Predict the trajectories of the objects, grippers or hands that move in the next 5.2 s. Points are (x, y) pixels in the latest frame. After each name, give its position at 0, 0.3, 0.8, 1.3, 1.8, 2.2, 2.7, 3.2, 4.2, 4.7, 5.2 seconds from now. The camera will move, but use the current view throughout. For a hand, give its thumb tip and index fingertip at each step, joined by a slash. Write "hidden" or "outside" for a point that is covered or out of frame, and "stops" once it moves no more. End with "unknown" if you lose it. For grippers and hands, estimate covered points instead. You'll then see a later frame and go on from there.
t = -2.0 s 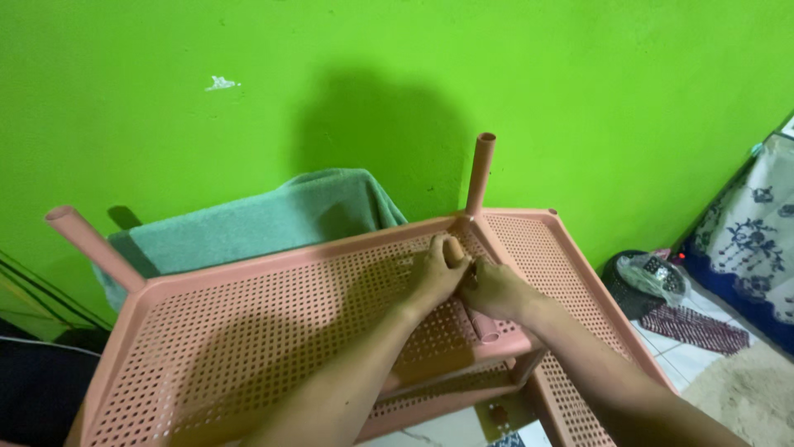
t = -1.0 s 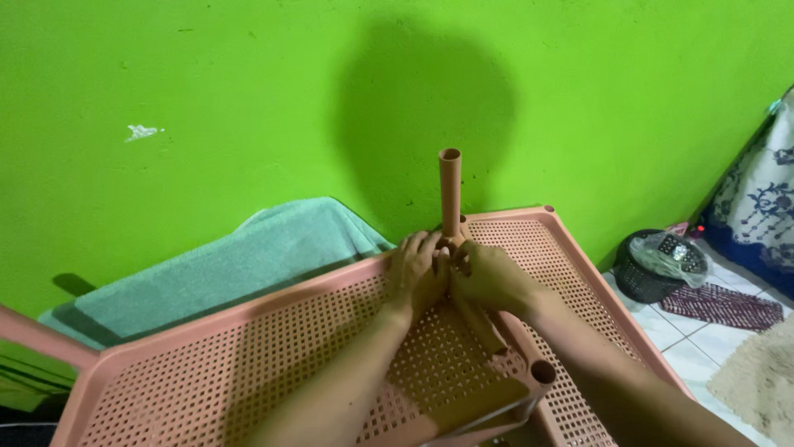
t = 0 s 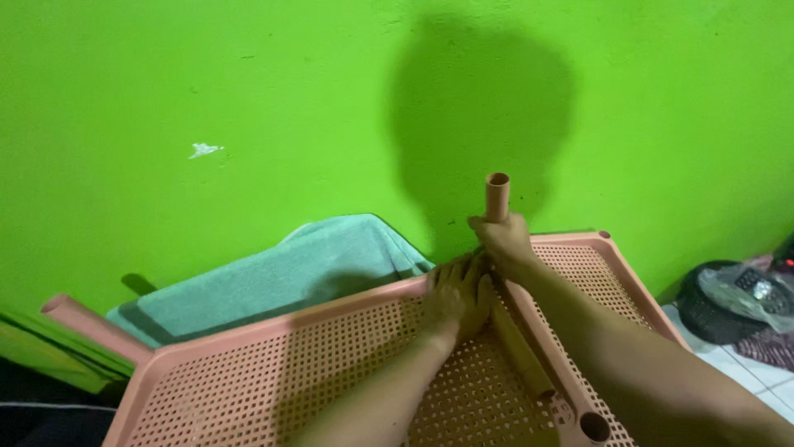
right hand: (471, 220)/(481, 229) (475, 233)/(483, 233) (480, 228)/(486, 235) (481, 232)/(486, 242) (483, 227)/(498, 218) (482, 218)/(487, 230) (492, 240)/(508, 220) (477, 224)/(484, 233) (478, 215)/(493, 232) (481, 228)/(494, 232) (476, 222)/(486, 237)

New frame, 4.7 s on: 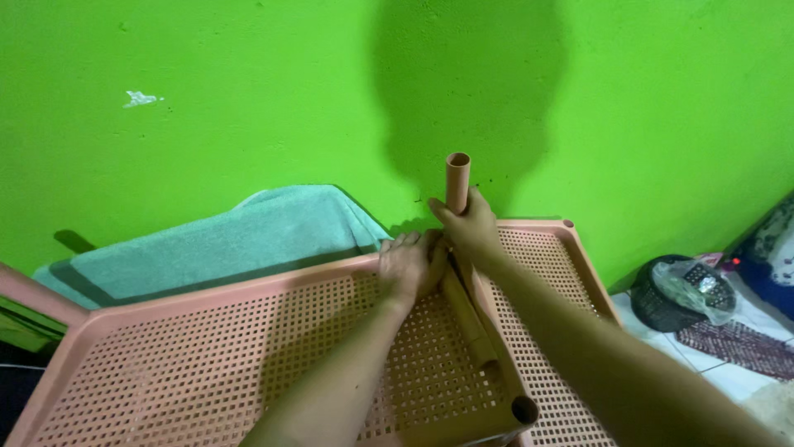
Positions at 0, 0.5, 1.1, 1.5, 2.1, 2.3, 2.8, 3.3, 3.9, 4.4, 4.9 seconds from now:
pink plastic tube: (457, 200) (457, 200) (454, 199) (458, 202) (458, 201) (458, 200) (461, 198) (460, 199) (461, 196) (459, 195) (484, 188)
left hand: (440, 241)/(433, 227) (438, 251)/(433, 241) (437, 247)/(429, 243) (441, 251)/(432, 238) (441, 247)/(435, 245) (444, 246)/(435, 237) (444, 251)/(437, 240) (446, 248)/(436, 235) (446, 243)/(440, 235) (431, 244)/(437, 228) (449, 255)/(431, 242)
right hand: (435, 206)/(448, 211) (432, 200)/(441, 215) (440, 214)/(456, 207) (433, 206)/(443, 221) (441, 205)/(450, 208) (432, 206)/(443, 214) (447, 210)/(460, 204) (434, 213)/(444, 213) (442, 190)/(449, 204) (439, 207)/(448, 208) (454, 186)/(470, 184)

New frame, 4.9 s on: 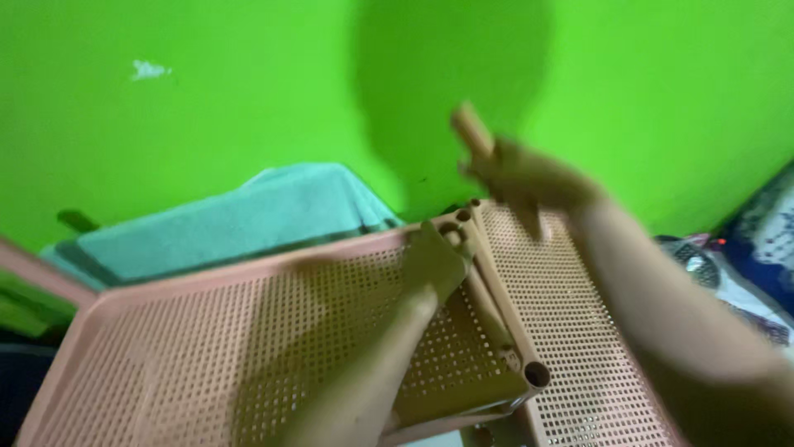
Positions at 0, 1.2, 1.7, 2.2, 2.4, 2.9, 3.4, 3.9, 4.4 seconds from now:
pink plastic tube: (481, 296) outside outside outside outside outside outside hidden hidden
pink plastic tube: (501, 171) outside outside outside outside outside outside hidden hidden
left hand: (463, 241)/(445, 228) outside outside outside outside outside outside outside outside
right hand: (472, 170)/(486, 169) outside outside outside outside outside outside outside outside

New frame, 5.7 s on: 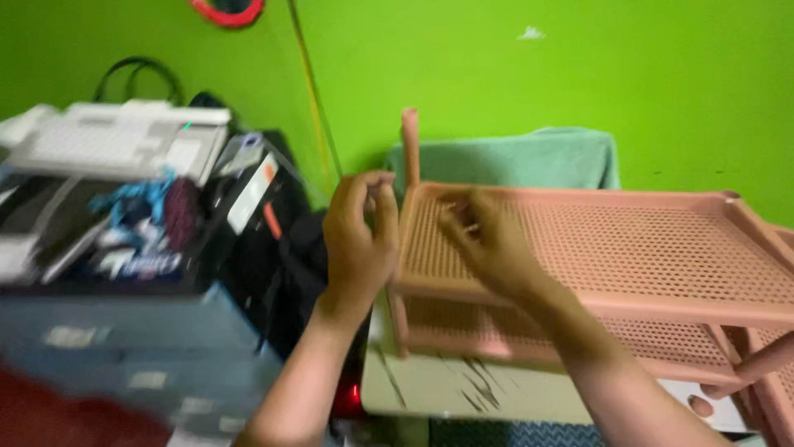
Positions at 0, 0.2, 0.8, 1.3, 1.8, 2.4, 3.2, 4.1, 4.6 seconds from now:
pink plastic tube: hidden (379, 239) (374, 259) (375, 252) (400, 247) (414, 263) (396, 265) (391, 264) (407, 274)
left hand: (386, 187)/(388, 178) (351, 181)/(355, 177) (372, 188)/(372, 158) (444, 235)/(446, 222) (448, 247)/(447, 211) (464, 266)/(466, 241) (471, 265)/(475, 253) (472, 261)/(487, 251) (477, 259)/(490, 251)
right hand: (444, 223)/(442, 207) (384, 229)/(389, 206) (372, 219)/(384, 220) (366, 231)/(379, 235) (388, 230)/(404, 227) (401, 254)/(405, 250) (386, 239)/(394, 240) (366, 279)/(383, 272) (388, 261)/(391, 266)

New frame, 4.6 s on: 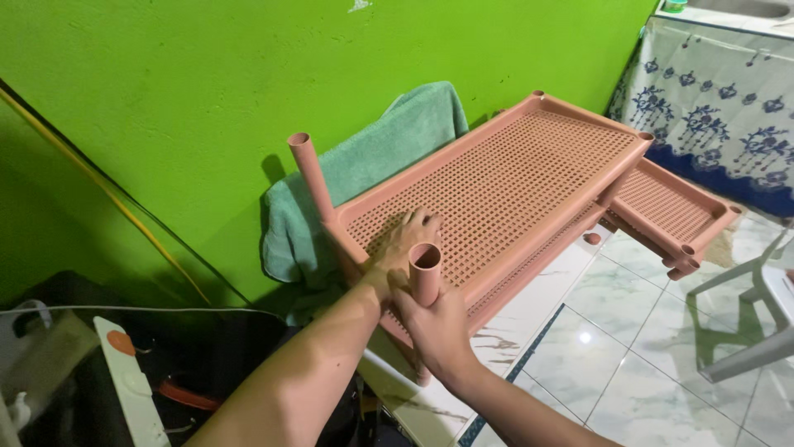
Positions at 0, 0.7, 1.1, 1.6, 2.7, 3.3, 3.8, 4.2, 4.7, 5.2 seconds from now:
pink plastic tube: (426, 289) (432, 285) (430, 290) (427, 294) (427, 282) (433, 282) (431, 281) (434, 279) (429, 263) (524, 185)
left hand: (439, 235)/(441, 222) (439, 231)/(440, 221) (439, 235)/(441, 231) (439, 238)/(438, 234) (441, 248)/(439, 245) (441, 248)/(439, 246) (443, 250)/(440, 247) (444, 251)/(440, 248) (445, 251)/(441, 249) (308, 170)/(306, 174)
right hand: (394, 291)/(396, 296) (406, 299)/(416, 279) (395, 295)/(404, 300) (397, 302)/(404, 292) (396, 278)/(404, 273) (397, 287)/(405, 288) (399, 288)/(407, 289) (408, 285)/(421, 267) (395, 260)/(402, 267) (468, 197)/(484, 210)

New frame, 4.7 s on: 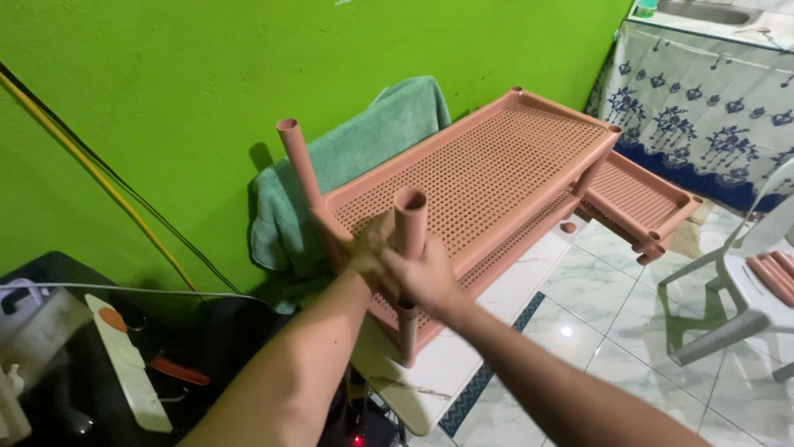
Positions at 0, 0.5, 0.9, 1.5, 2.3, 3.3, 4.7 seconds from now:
pink plastic tube: (409, 246) (486, 173) (447, 145) (371, 147) (411, 133) (413, 126) (413, 126)
pink plastic tube: (300, 163) (300, 163) (300, 163) (281, 148) (273, 153) (279, 145) (285, 141)
left hand: (427, 240)/(423, 239) (293, 159)/(291, 163) (281, 171)/(251, 164) (305, 161)/(304, 173) (291, 166)/(293, 185) (305, 182)/(293, 175) (319, 181)/(312, 173)
right hand: (378, 247)/(385, 254) (448, 186)/(463, 199) (407, 158)/(414, 172) (347, 172)/(359, 152) (381, 161)/(374, 138) (254, 138)/(260, 127) (248, 146)/(267, 150)

